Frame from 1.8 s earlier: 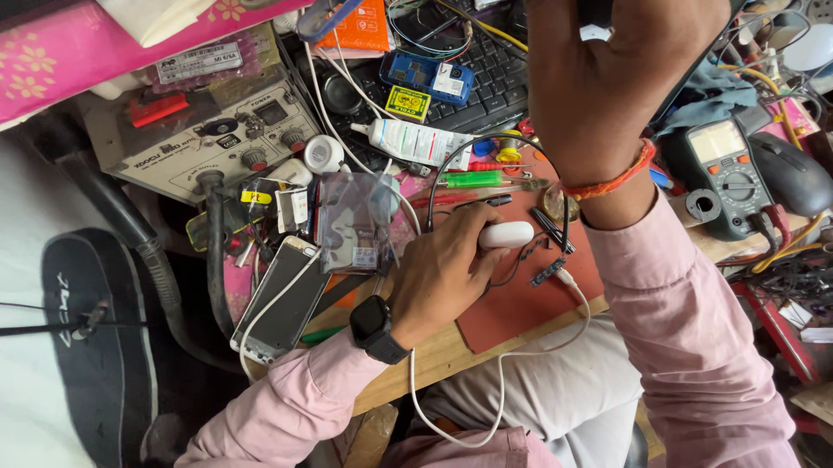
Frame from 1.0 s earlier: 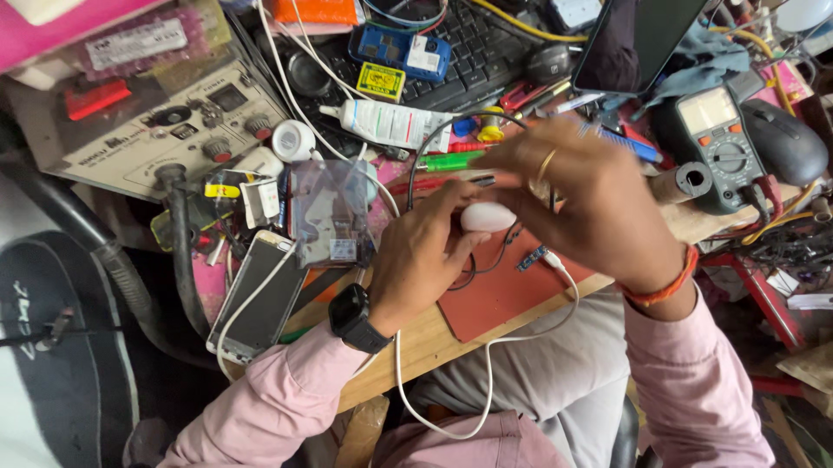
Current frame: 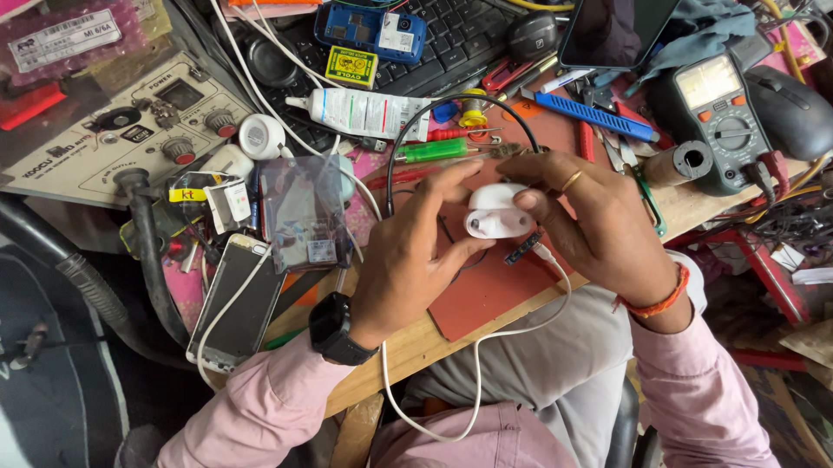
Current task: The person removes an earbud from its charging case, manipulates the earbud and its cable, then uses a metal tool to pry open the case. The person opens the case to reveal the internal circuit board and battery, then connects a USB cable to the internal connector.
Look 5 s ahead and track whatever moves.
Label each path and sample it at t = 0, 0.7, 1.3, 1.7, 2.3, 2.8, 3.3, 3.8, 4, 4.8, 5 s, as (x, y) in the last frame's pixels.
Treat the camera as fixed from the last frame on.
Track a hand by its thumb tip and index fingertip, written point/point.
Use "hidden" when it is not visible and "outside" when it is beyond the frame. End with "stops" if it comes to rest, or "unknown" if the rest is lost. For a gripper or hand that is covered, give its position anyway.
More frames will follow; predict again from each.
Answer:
white earbud charging case: (500, 213) (491, 214) (516, 197) (522, 202) (537, 204) (536, 215) (532, 215) (529, 217) (528, 216) (517, 204) (510, 202)
white earbud: hidden hidden (584, 192) (565, 208) hidden hidden (548, 222) (550, 216) (550, 217) hidden hidden
left hand: (489, 242)/(472, 162) (474, 233)/(455, 146) (505, 239)/(457, 144) (507, 238)/(464, 150) (510, 245)/(478, 161) (514, 252)/(478, 170) (512, 247)/(489, 175) (503, 240)/(509, 199) (502, 241)/(507, 199) (490, 234)/(486, 173) (494, 233)/(487, 156)
right hand: (523, 195)/(515, 164) (453, 244)/(442, 214) (584, 197)/(608, 174) (582, 206)/(578, 185) (573, 242)/(574, 220) (574, 236)/(574, 230) (555, 259)/(563, 202) (546, 256)/(561, 192) (545, 256)/(559, 195) (530, 245)/(546, 189) (519, 245)/(546, 197)

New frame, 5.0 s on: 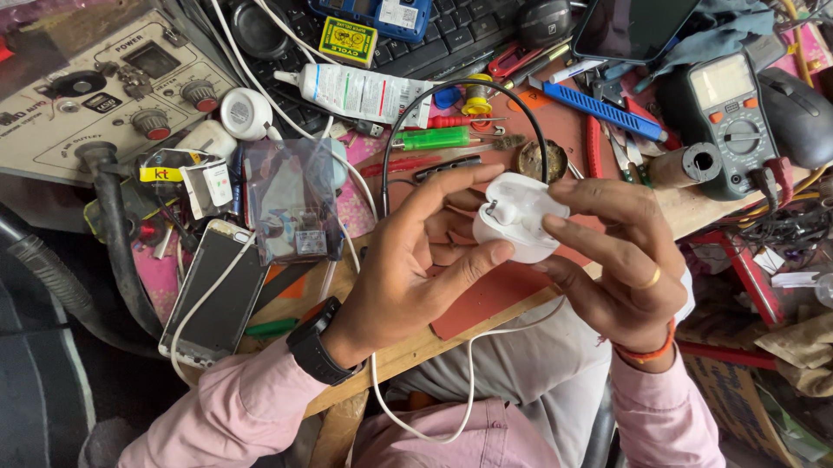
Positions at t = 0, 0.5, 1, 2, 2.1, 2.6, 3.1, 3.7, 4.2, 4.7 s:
white earbud charging case: (521, 218) (514, 230) (496, 261) (469, 263) (464, 260) (450, 256) (449, 253) (449, 245) (449, 240) (446, 236)
metal tweezers: (600, 207) (600, 207) (600, 207) (600, 207) (595, 195) (541, 322) (526, 322) (495, 343) stops
left hand: (504, 252)/(498, 167) (506, 246)/(511, 187) (520, 296)/(507, 223) (480, 297)/(483, 224) (472, 294)/(473, 220) (456, 284)/(452, 222) (452, 283)/(445, 225) (451, 274)/(446, 211) (449, 269)/(446, 204) (450, 262)/(444, 201)
right hand: (525, 262)/(561, 216) (515, 274)/(574, 218) (605, 274)/(625, 245) (612, 194)/(629, 195) (614, 198)/(633, 198) (581, 353)/(546, 290) (527, 333)/(492, 277) (500, 358)/(484, 305) (481, 364)/(480, 308) (487, 352)/(482, 312)

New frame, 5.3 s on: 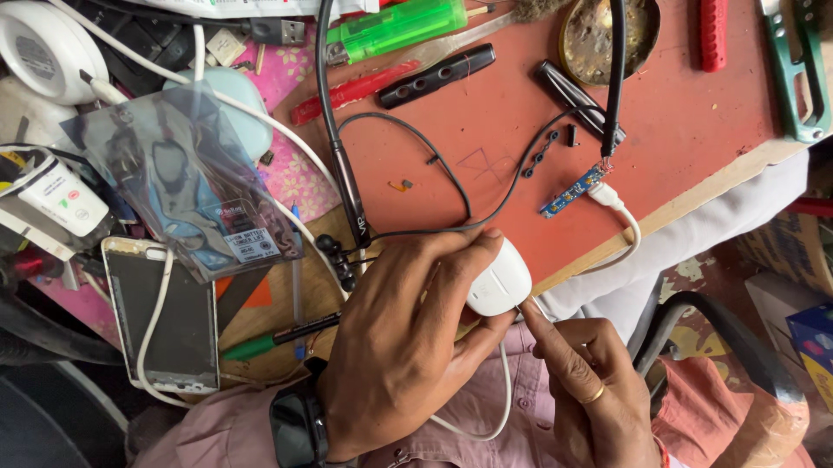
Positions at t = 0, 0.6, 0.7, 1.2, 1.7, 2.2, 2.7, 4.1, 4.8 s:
white earbud charging case: (496, 277) (488, 265) (486, 265) (470, 248) (464, 250) (460, 251) (472, 264) (457, 294) (466, 300)
metal tweezers: (544, 312) (539, 312) (538, 313) (531, 313) (524, 310) (540, 313) (535, 319) (509, 326) (526, 334)
left hand: (500, 308)/(489, 230) (493, 294)/(481, 220) (489, 293)/(477, 219) (472, 271)/(458, 202) (465, 272)/(451, 203) (464, 280)/(450, 200) (476, 291)/(460, 218) (464, 320)/(445, 245) (472, 320)/(456, 253)
right hand: (563, 348)/(545, 332) (559, 355)/(542, 337) (548, 370)/(535, 327) (545, 370)/(514, 296) (535, 345)/(510, 297) (572, 353)/(519, 299) (536, 335)/(515, 306) (520, 344)/(500, 314) (532, 364)/(523, 327)

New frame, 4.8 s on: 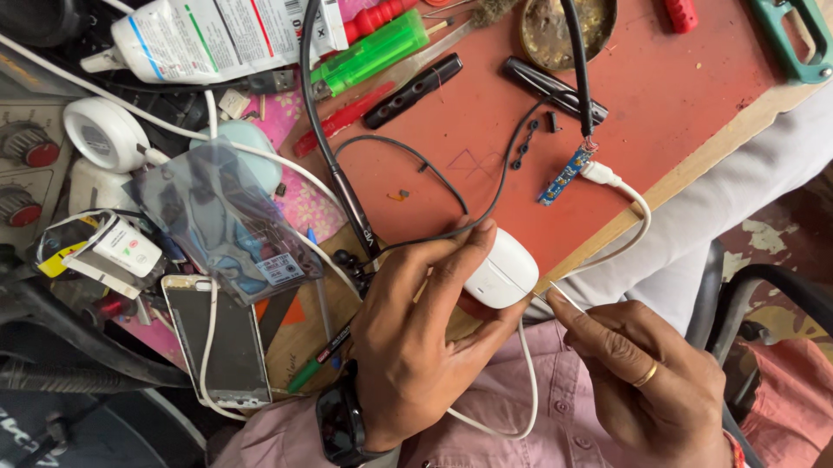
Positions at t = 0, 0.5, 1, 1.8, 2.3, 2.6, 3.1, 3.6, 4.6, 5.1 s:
white earbud charging case: (500, 269) (500, 264) (501, 253) (504, 251) (504, 252) (500, 245) (500, 249) (494, 246) (469, 290) (469, 309)
metal tweezers: (573, 304) (573, 311) (580, 299) (591, 300) (590, 296) (587, 283) (582, 283) (581, 302) (563, 331) (563, 349)
left hand: (512, 292)/(481, 221) (509, 291)/(482, 216) (509, 281)/(481, 204) (510, 279)/(488, 202) (513, 283)/(489, 206) (508, 277)/(486, 199) (511, 282)/(485, 202) (506, 286)/(477, 199) (500, 319)/(428, 258) (501, 339)/(436, 271)
right hand: (585, 336)/(567, 296) (587, 343)/(552, 294) (584, 319)/(545, 281) (600, 319)/(541, 278) (605, 319)/(557, 279) (626, 330)/(559, 267) (619, 307)/(547, 260) (582, 308)/(537, 271) (576, 350)/(510, 298) (564, 378)/(507, 317)

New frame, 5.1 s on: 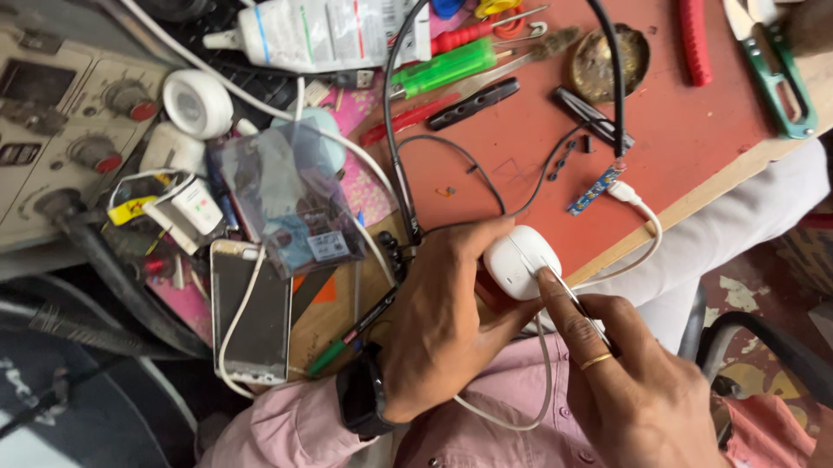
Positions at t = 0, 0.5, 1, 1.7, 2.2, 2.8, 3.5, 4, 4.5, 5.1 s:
white earbud charging case: (522, 263) (520, 241) (500, 241) (490, 225) (529, 240) (567, 259) (549, 248) (542, 251) (547, 263) (556, 284)
metal tweezers: (586, 316) (566, 286) (537, 300) (545, 267) (584, 267) (629, 265) (586, 283) (582, 277) (582, 286) (588, 300)
left hand: (540, 297)/(507, 222) (528, 285)/(487, 231) (507, 282)/(467, 230) (505, 260)/(457, 203) (551, 286)/(501, 188) (567, 282)/(554, 235) (548, 273)/(526, 232) (545, 279)/(518, 243) (554, 289)/(527, 257) (557, 306)/(545, 273)
right hand: (581, 346)/(543, 283) (563, 319)/(534, 264) (539, 313)/(502, 253) (550, 304)/(535, 257) (555, 308)/(576, 252) (607, 295)/(622, 253) (595, 313)/(582, 272) (568, 294)/(576, 265) (619, 324)/(588, 280) (647, 356)/(608, 301)

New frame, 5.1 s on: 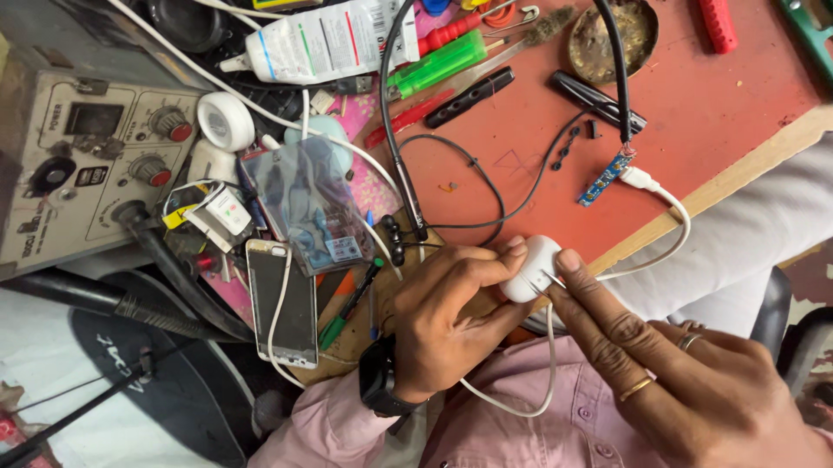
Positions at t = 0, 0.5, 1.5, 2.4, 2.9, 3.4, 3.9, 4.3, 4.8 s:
white earbud charging case: (530, 269) (535, 288) (541, 273) (538, 246) (539, 237) (535, 229) (542, 235) (552, 259) (558, 271)
metal tweezers: (561, 285) (574, 304) (628, 259) (592, 276) (586, 266) (577, 254) (587, 253) (597, 279) (605, 289)
left hand: (536, 291)/(513, 258) (544, 311)/(521, 277) (551, 306)/(530, 232) (554, 269)/(532, 206) (550, 258)/(537, 200) (546, 251)/(530, 193) (545, 257)/(538, 195) (558, 277)/(554, 216) (558, 287)/(562, 232)
right hand: (624, 343)/(574, 285) (642, 370)/(590, 307) (591, 280)/(610, 220) (587, 299)/(579, 266) (604, 302)/(575, 254) (574, 275)/(568, 239) (579, 277)/(579, 239) (593, 313)/(591, 267) (653, 347)/(614, 282)

